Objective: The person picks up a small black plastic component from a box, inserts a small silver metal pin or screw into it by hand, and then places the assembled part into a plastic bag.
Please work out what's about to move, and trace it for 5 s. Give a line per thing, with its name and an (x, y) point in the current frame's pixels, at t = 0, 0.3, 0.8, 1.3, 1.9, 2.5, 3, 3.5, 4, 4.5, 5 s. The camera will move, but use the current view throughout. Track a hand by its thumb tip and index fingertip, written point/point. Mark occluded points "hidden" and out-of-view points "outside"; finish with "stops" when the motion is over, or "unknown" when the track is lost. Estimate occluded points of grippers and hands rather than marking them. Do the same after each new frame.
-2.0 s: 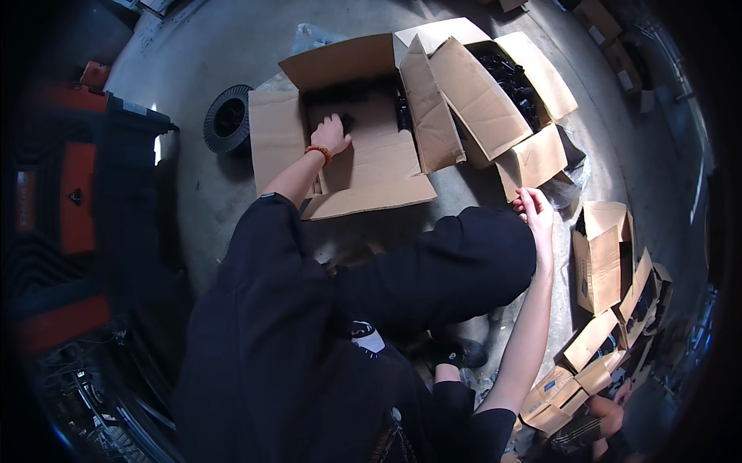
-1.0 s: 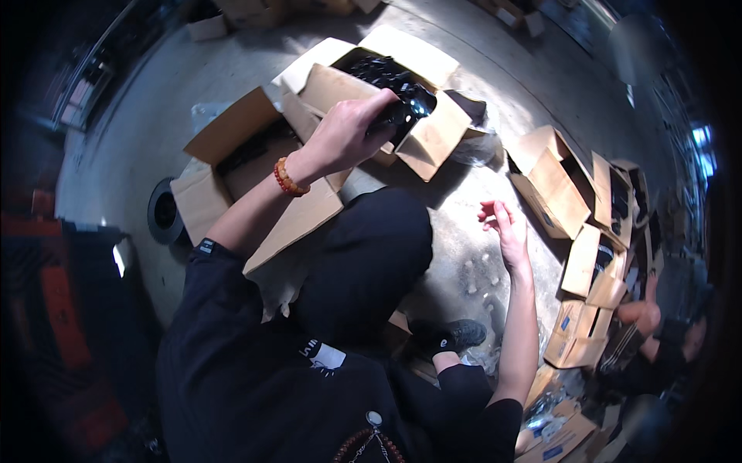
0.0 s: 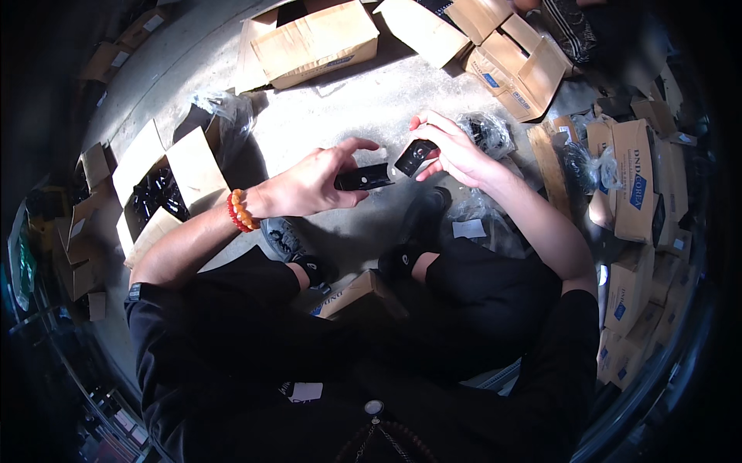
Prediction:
black clamp half: (363, 177) (344, 173) (328, 163) (345, 175) (354, 155) (353, 160) (354, 160) (350, 160) (351, 159) (344, 164) (325, 149)
black clamp half: (415, 156) (390, 169) (360, 174) (356, 171) (364, 149) (363, 154) (363, 154) (359, 156) (359, 155) (351, 164) (331, 153)
left hand: (360, 193)/(375, 151) (349, 190)/(355, 167) (342, 150)/(347, 147) (361, 199)/(366, 168) (350, 174)/(357, 150) (350, 192)/(362, 153) (350, 187)/(360, 147) (348, 185)/(359, 149) (348, 186)/(359, 148) (340, 189)/(347, 157) (327, 162)/(338, 142)
right hand: (419, 129)/(411, 129) (393, 143)/(385, 144) (370, 129)/(345, 136) (357, 139)/(342, 134) (372, 168)/(355, 131) (369, 173)/(355, 138) (367, 180)/(353, 139) (368, 179)/(353, 137) (367, 182)/(351, 140) (374, 183)/(368, 150) (475, 127)/(474, 128)

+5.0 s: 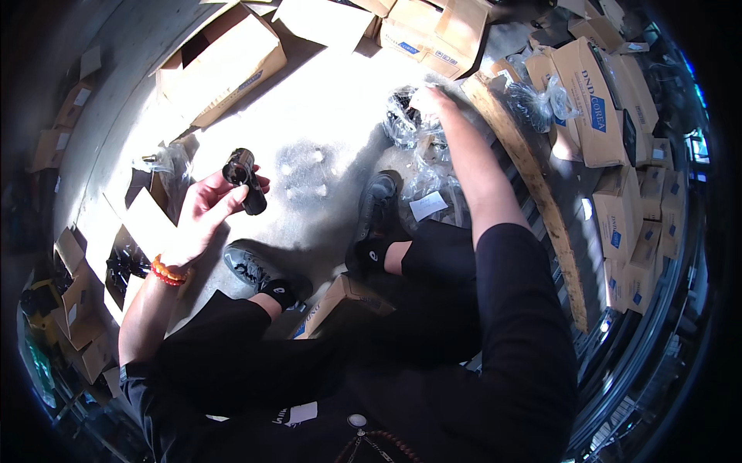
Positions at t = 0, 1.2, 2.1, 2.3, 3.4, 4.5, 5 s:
black clamp half: (242, 179) (242, 179) (242, 172) (231, 164) (226, 182) (250, 229) (240, 228)
black clamp half: (249, 182) (249, 179) (249, 173) (238, 161) (233, 180) (260, 204) (250, 212)
small black bolt: hidden hidden hidden (355, 22) (244, 184) hidden hidden
left hand: (245, 193)/(256, 168) (238, 188)/(255, 174) (235, 181)/(259, 164) (217, 167)/(254, 146) (203, 193)/(244, 180) (241, 260)/(252, 196) (235, 250)/(249, 189)
right hand: (415, 103)/(415, 104) (409, 116)/(407, 116) (442, 67)/(440, 68) (363, 33)/(349, 18) (254, 201)/(233, 178) (278, 262)/(258, 187) (272, 254)/(251, 206)

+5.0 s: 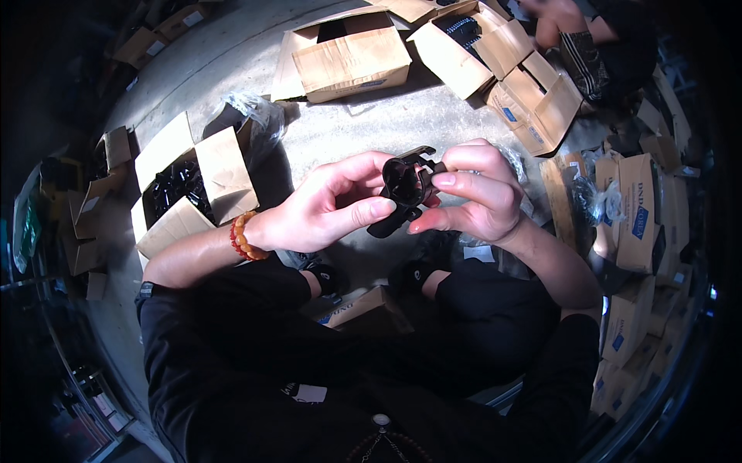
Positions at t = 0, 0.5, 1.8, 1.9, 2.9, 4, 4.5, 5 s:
black clamp half: (397, 194) (399, 194) (399, 196) (399, 198) (387, 194) (384, 146) (384, 198) (399, 200)
black clamp half: (417, 185) (422, 198) (401, 213) (399, 213) (393, 188) (391, 147) (387, 199) (402, 200)
left hand: (387, 209)/(414, 169) (393, 208)/(423, 171) (384, 198)/(407, 193) (383, 198)/(407, 194) (399, 220)/(408, 163) (361, 145)/(375, 141) (375, 178)/(379, 197) (395, 185)/(400, 197)
right hand: (413, 225)/(437, 180) (411, 227)/(429, 151) (412, 226)/(438, 205) (412, 224)/(439, 202) (396, 179)/(409, 168) (442, 111)/(438, 121) (512, 224)/(513, 222) (486, 214)/(488, 208)

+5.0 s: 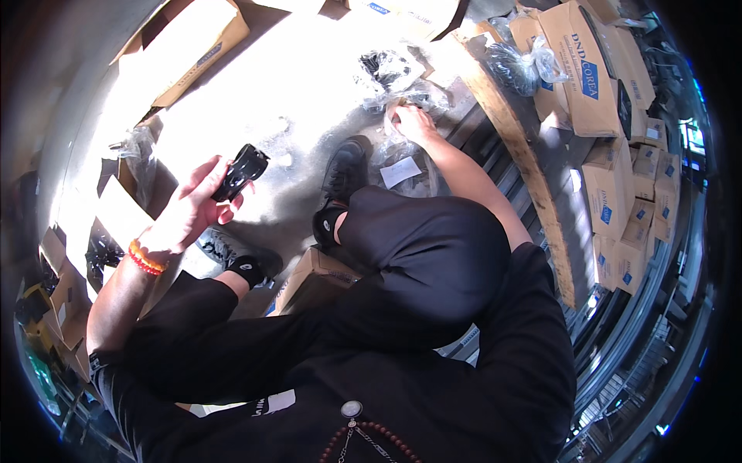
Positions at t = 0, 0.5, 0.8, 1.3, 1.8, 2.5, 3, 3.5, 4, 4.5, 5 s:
black clamp half: (238, 175) (227, 171) (226, 171) (234, 162) (199, 112) (188, 159) (177, 167) (167, 170) (190, 156) (180, 165) (178, 174)
black clamp half: (241, 172) (230, 168) (229, 168) (236, 158) (200, 108) (189, 155) (177, 163) (167, 163) (190, 150) (181, 159) (179, 169)
left hand: (219, 164)/(242, 169) (207, 163)/(231, 165) (207, 164)/(231, 164) (211, 161)/(236, 156) (161, 142)/(186, 125) (162, 142)/(188, 134) (154, 137)/(182, 142) (141, 142)/(182, 125) (165, 140)/(193, 129) (154, 149)/(182, 133) (157, 148)/(184, 138)
right hand: (397, 123)/(397, 116) (406, 121)/(407, 115) (415, 124)/(419, 116) (405, 121)/(408, 118) (423, 6)/outside (185, 150)/(163, 149) (197, 145)/(173, 144) (190, 157)/(169, 140) (196, 162)/(168, 145) (194, 167)/(160, 148) (204, 169)/(180, 147)

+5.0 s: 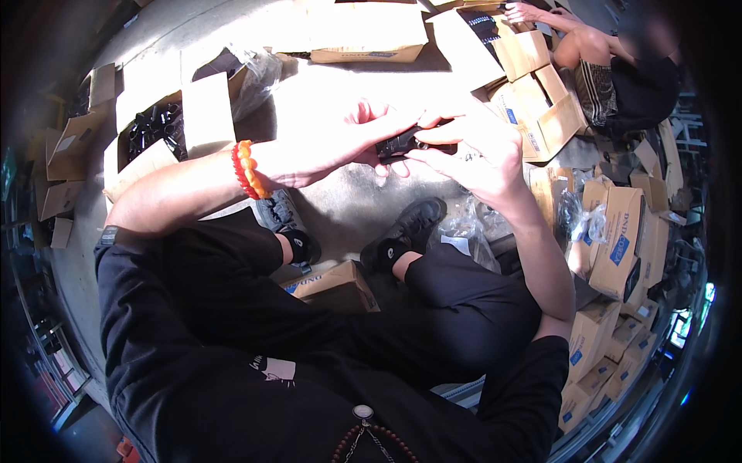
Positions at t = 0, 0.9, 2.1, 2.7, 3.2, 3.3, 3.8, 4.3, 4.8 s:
black clamp half: (401, 145) (399, 149) (409, 145) (416, 121) (412, 116) (414, 111) stops
black clamp half: (406, 142) (404, 146) (415, 142) (422, 122) (422, 110) (423, 107) stops
left hand: (414, 116)/(422, 127) (417, 115)/(422, 119) (407, 122)/(413, 125) (412, 120)/(420, 108) (402, 136)/(417, 88) (403, 135)/(421, 84) (395, 134)/(416, 79) stops
right hand: (423, 160)/(432, 135) (417, 164)/(423, 130) (412, 161)/(441, 147) (439, 128)/(458, 88) (417, 132)/(415, 99) (417, 130)/(418, 97) (421, 130)/(421, 97) stops

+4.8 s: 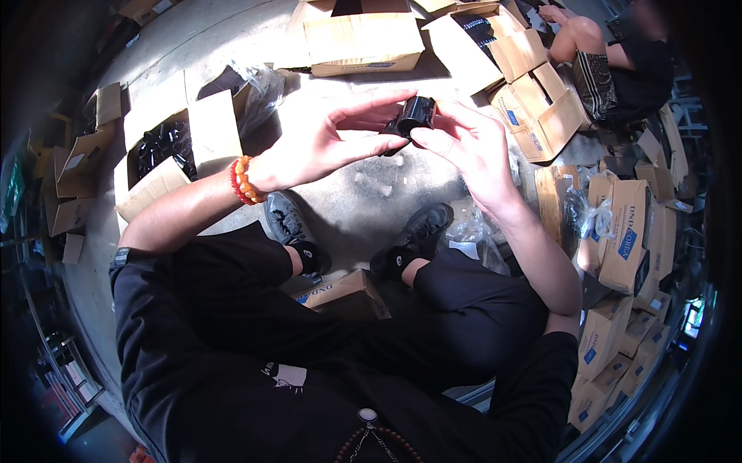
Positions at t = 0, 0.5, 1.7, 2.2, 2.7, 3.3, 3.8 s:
black clamp half: (410, 118) (408, 119) (240, 41) hidden hidden hidden hidden
black clamp half: (419, 115) (415, 116) (245, 34) hidden hidden hidden hidden
left hand: (390, 148)/(409, 90) (390, 151)/(410, 91) (239, 37)/(245, 18) (87, 238)/(94, 240) (176, 293)/(162, 292) (188, 292)/(175, 296) (178, 281)/(170, 290)
right hand: (420, 140)/(415, 107) (415, 142)/(415, 103) (443, 121)/(431, 147) (212, 155)/(225, 158) (144, 255)/(153, 259) (163, 251)/(173, 259) (162, 253)/(172, 260)

